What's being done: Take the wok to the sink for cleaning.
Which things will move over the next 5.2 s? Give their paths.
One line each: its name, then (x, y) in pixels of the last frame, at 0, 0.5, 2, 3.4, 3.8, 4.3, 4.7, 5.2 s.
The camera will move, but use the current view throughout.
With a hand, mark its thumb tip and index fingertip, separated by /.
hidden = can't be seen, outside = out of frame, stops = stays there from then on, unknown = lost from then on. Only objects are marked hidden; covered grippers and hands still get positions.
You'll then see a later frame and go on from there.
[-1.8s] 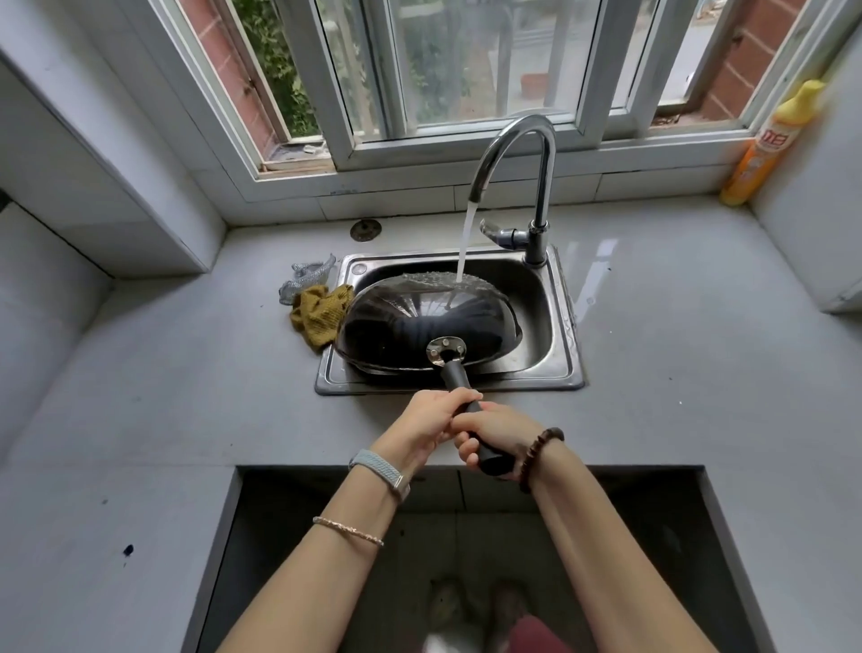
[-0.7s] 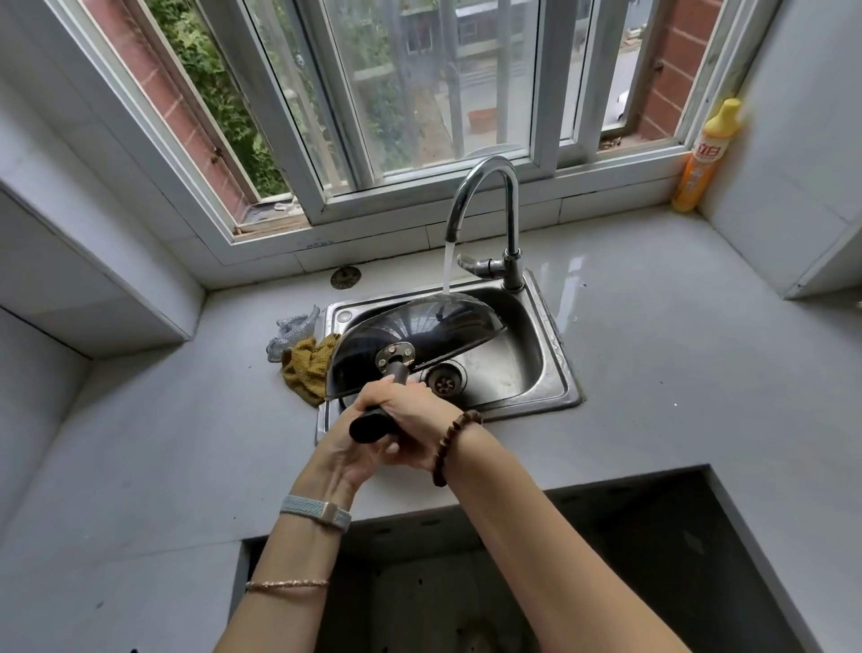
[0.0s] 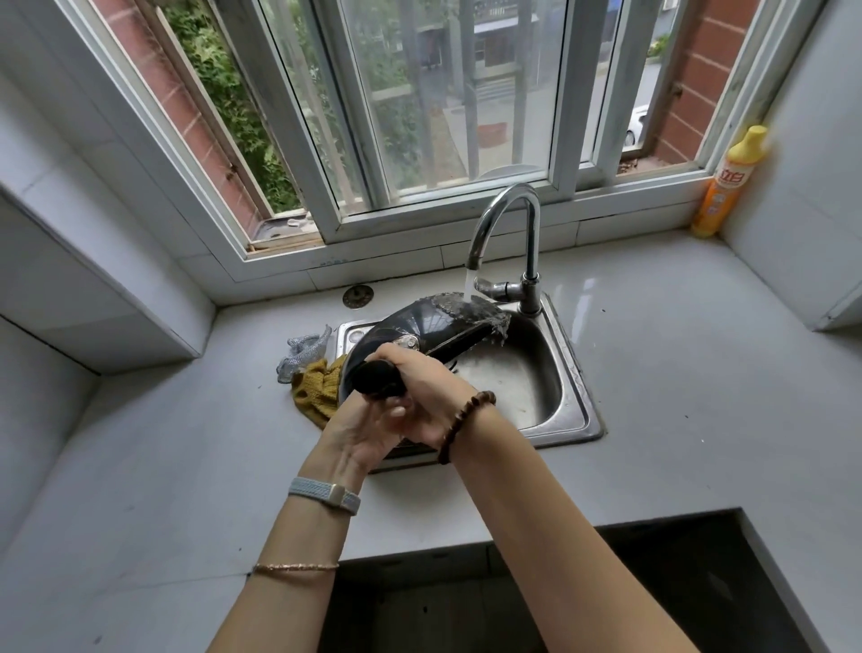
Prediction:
black wok with long handle: (422, 335) (441, 334) (468, 434) (356, 384) (311, 353) (321, 353) (323, 339) (331, 413)
left hand: (404, 374)/(417, 372) (447, 369)/(453, 381) (523, 530)/(523, 541) (456, 488)/(461, 501) (433, 480)/(437, 482) (455, 437)/(442, 464) (423, 441)/(408, 472) (401, 503)/(417, 539)
right hand: (369, 362)/(376, 371) (424, 366)/(431, 375) (488, 576)/(492, 584) (422, 573)/(427, 551) (393, 582)/(404, 573) (401, 571)/(414, 566) (383, 593)/(405, 585) (368, 612)/(413, 611)

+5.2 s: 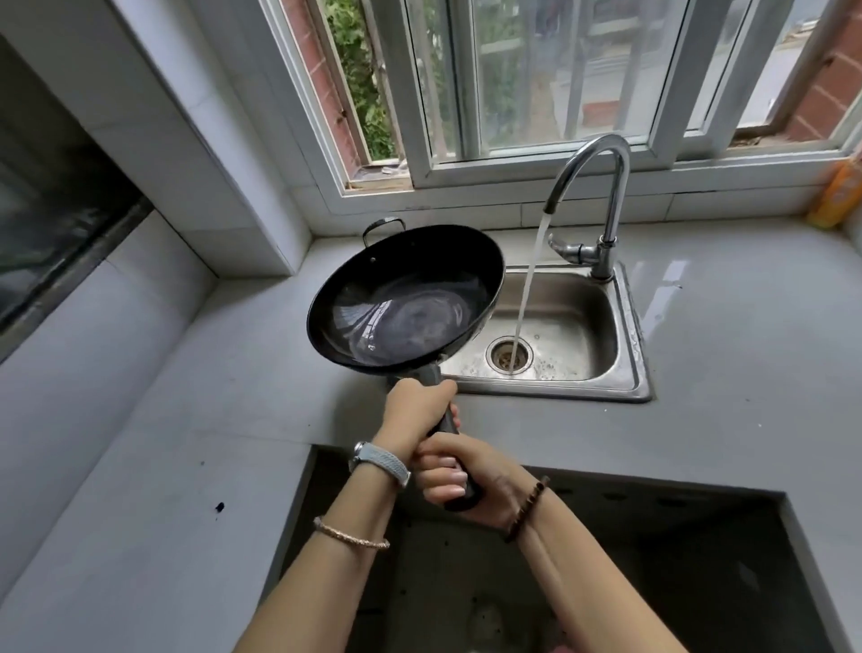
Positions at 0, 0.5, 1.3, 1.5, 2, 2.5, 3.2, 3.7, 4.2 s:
black wok with long handle: (407, 299) (485, 324) (532, 334) (532, 333) (525, 335) stops
left hand: (449, 393)/(458, 417) (514, 413)/(520, 437) (547, 418)/(550, 442) (544, 432)/(540, 453) (553, 452)/(548, 474) (555, 444)/(551, 468) (562, 413)/(557, 423) (568, 460)/(564, 478) (552, 434)/(547, 450)
right hand: (412, 449)/(448, 452) (486, 461)/(521, 467) (510, 458)/(540, 467) (506, 487)/(525, 491) (513, 516)/(521, 514) (516, 504)/(521, 503) (523, 458)/(536, 449) (524, 511)/(526, 516) (509, 480)/(517, 473)

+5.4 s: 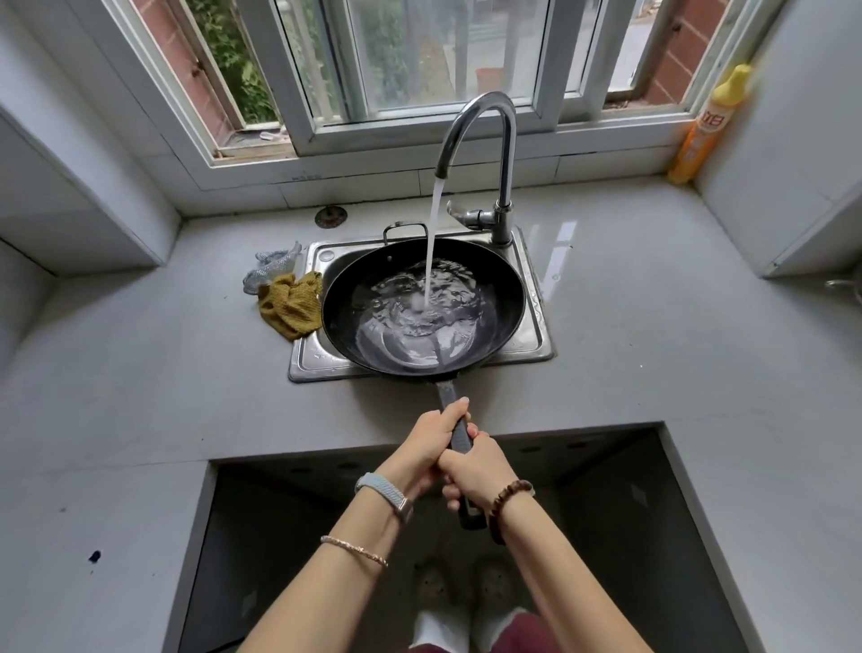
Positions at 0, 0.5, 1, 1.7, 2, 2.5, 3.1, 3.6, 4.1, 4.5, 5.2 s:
black wok with long handle: (424, 307) (424, 308) (421, 308) (423, 307) (421, 308) (421, 310) (410, 305) (366, 282) (308, 211) (288, 177) (349, 257)
left hand: (470, 403)/(468, 423) (476, 412)/(476, 435) (469, 403)/(469, 425) (476, 399)/(478, 420) (467, 396)/(469, 418) (476, 400)/(479, 421) (464, 386)/(468, 406) (412, 388)/(420, 408) (359, 359)/(357, 384) (342, 347)/(342, 377) (406, 373)/(414, 392)
right hand: (439, 459)/(443, 443) (450, 470)/(445, 452) (441, 464)/(442, 447) (455, 459)/(450, 435) (446, 460)/(444, 437) (457, 460)/(449, 437) (442, 440)/(452, 431) (385, 421)/(413, 417) (334, 398)/(363, 422) (320, 404)/(351, 425) (372, 411)/(387, 409)

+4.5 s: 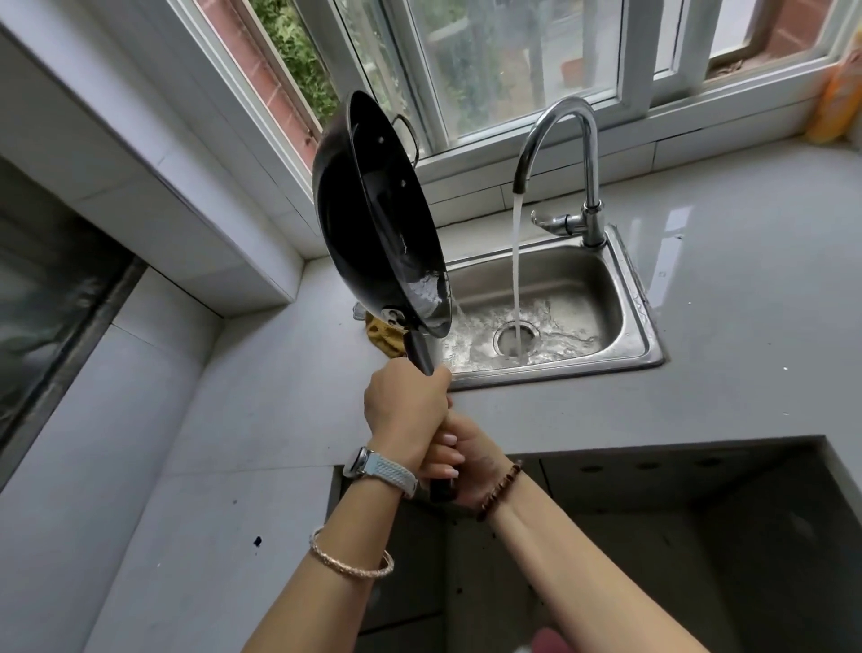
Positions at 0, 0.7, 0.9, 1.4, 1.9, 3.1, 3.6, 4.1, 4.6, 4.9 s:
black wok with long handle: (381, 219) (438, 280) (464, 293) (487, 311) stops
left hand: (434, 365)/(436, 392) (497, 387)/(506, 405) (534, 390)/(531, 411) (549, 395)/(542, 411) (557, 394)/(558, 411) (456, 298)/(447, 275) (462, 275)/(452, 254) (453, 278)/(444, 261) (455, 306)/(450, 293) (482, 369)/(484, 373)
right hand: (414, 417)/(444, 436) (465, 424)/(479, 422) (498, 435)/(506, 428) (520, 437)/(515, 424) (525, 436)/(527, 427) (569, 277)/(568, 246) (546, 241)/(533, 219) (563, 222)/(543, 215) (563, 250)/(560, 230) (544, 363)/(556, 349)

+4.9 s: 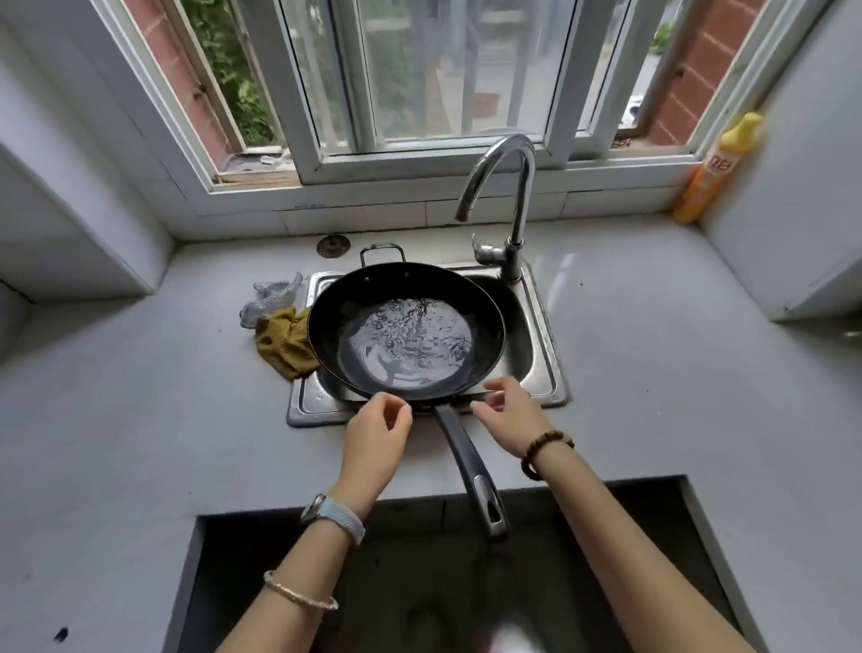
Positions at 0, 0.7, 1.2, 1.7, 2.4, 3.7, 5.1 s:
black wok with long handle: (407, 334) (406, 332) (393, 331) (362, 302) (340, 252) (318, 252) (408, 351)
left hand: (405, 406)/(407, 411) (476, 427)/(476, 436) (457, 434)/(461, 449) (419, 442)/(411, 459) (386, 444)/(374, 445) (388, 450)/(384, 458) (535, 484)/(545, 506)
right hand: (472, 404)/(482, 388) (450, 461)/(463, 453) (444, 457)/(441, 472) (408, 490)/(401, 478) (348, 484)/(369, 516) (353, 497)/(360, 491) (516, 552)/(508, 537)

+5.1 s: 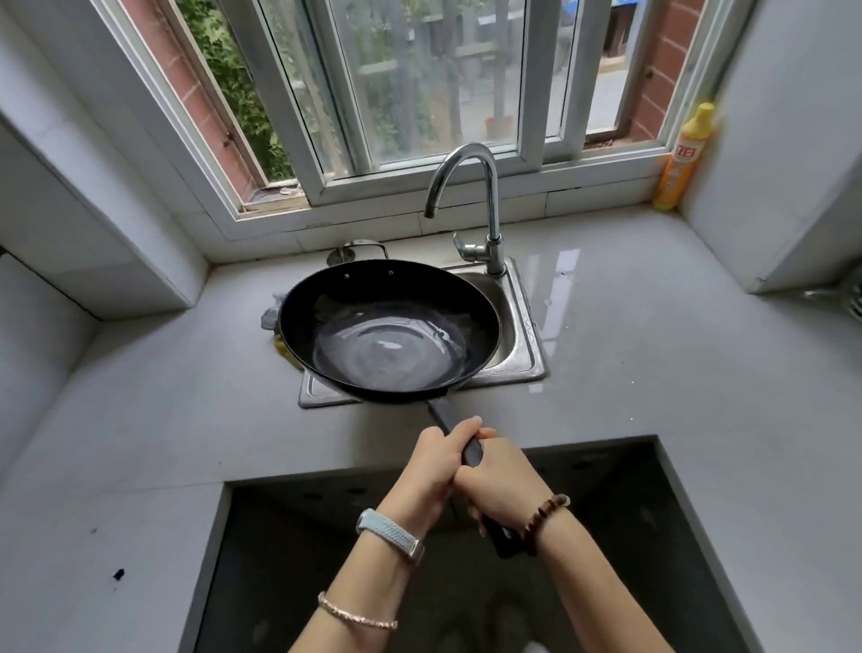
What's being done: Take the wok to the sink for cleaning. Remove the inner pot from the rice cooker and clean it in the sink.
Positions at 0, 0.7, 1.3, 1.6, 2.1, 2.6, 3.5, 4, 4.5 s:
black wok with long handle: (389, 331) (568, 350) (649, 288) (659, 271) (657, 263) stops
left hand: (481, 420)/(490, 439) (628, 503)/(630, 530) (701, 410)/(671, 412) (699, 379)/(677, 377) (693, 358)/(672, 355) (678, 348)/(658, 349) (624, 342)/(614, 328) (731, 314)/(742, 286) outside
right hand: (459, 469)/(457, 462) (579, 546)/(571, 534) (661, 430)/(651, 439) (670, 393)/(667, 396) (671, 370)/(666, 370) (642, 356)/(646, 356) (603, 353)/(613, 354) (816, 348)/(858, 331) outside

